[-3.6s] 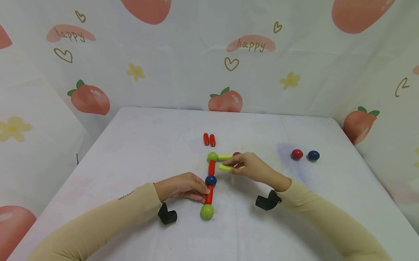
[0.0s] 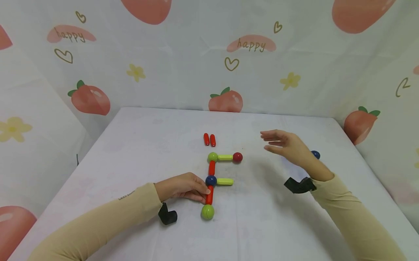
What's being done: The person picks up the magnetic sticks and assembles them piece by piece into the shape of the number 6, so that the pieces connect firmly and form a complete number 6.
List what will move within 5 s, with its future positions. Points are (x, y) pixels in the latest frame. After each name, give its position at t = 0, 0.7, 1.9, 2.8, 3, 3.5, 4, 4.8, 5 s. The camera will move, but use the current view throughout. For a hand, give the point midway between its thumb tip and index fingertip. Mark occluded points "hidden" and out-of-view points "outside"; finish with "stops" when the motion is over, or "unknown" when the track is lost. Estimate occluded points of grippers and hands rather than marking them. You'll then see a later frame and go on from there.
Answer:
red magnetic ball: (297, 155) (297, 155) (296, 154) (296, 154) (295, 154) (295, 154) (295, 155) (285, 148) (279, 147)
left hand: (208, 195) (208, 195) (208, 195) (201, 175) (204, 172) (211, 179) stops
right hand: (262, 142) (292, 139) (289, 154) (289, 154) (289, 154) (289, 155) (289, 155) (279, 146) (273, 145)

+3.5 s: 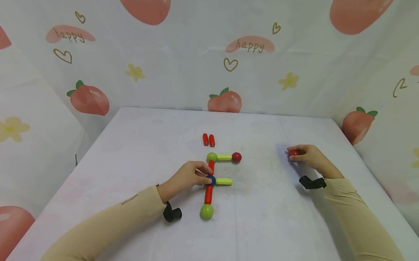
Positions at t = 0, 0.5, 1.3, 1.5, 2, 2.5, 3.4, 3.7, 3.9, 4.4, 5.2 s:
red magnetic ball: (294, 154) (294, 154) (283, 148) (277, 147) (258, 158) (244, 172) (238, 181) stops
right hand: (287, 155) (288, 155) (278, 146) (272, 145) (252, 158) (238, 175) (234, 183) (234, 183) (234, 183) (234, 183) (234, 174)

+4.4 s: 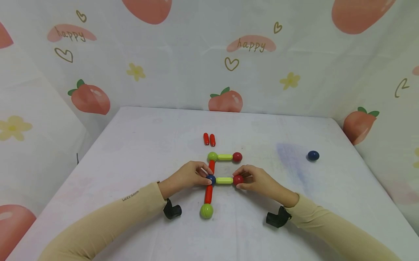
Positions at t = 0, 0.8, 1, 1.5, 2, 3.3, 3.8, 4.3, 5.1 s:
red magnetic stick: (212, 140) (212, 140) (212, 140) (212, 140) (212, 140) (213, 140) (217, 133) (220, 138) (226, 164)
right hand: (234, 183) (234, 173) (233, 159) (223, 127) (212, 126) (209, 138) (211, 131) (215, 135) (222, 164)

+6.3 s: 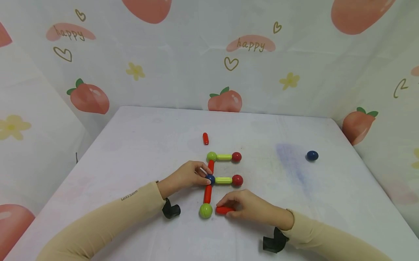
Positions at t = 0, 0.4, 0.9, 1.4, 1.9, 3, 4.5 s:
right hand: (220, 214) (218, 215) (217, 215) (220, 213) (219, 213) (219, 214) (205, 118)

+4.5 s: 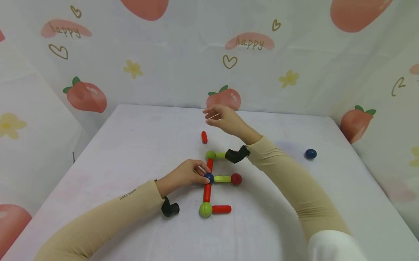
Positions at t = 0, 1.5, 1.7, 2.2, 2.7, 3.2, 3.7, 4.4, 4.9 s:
red magnetic stick: (204, 137) (204, 137) (205, 136) (209, 129) (220, 118) (230, 125) (236, 159) (241, 189) (242, 196)
right hand: (203, 117) (200, 136) (200, 135) (203, 128) (215, 115) (227, 123) (231, 158) (238, 189) (239, 197)

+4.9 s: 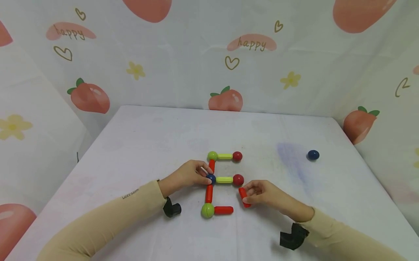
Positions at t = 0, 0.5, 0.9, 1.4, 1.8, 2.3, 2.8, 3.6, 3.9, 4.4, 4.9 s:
right hand: (241, 198) (238, 197) (238, 195) (238, 196) (238, 195) (238, 196) (238, 195) (238, 195) (237, 195) (240, 196) (270, 169)

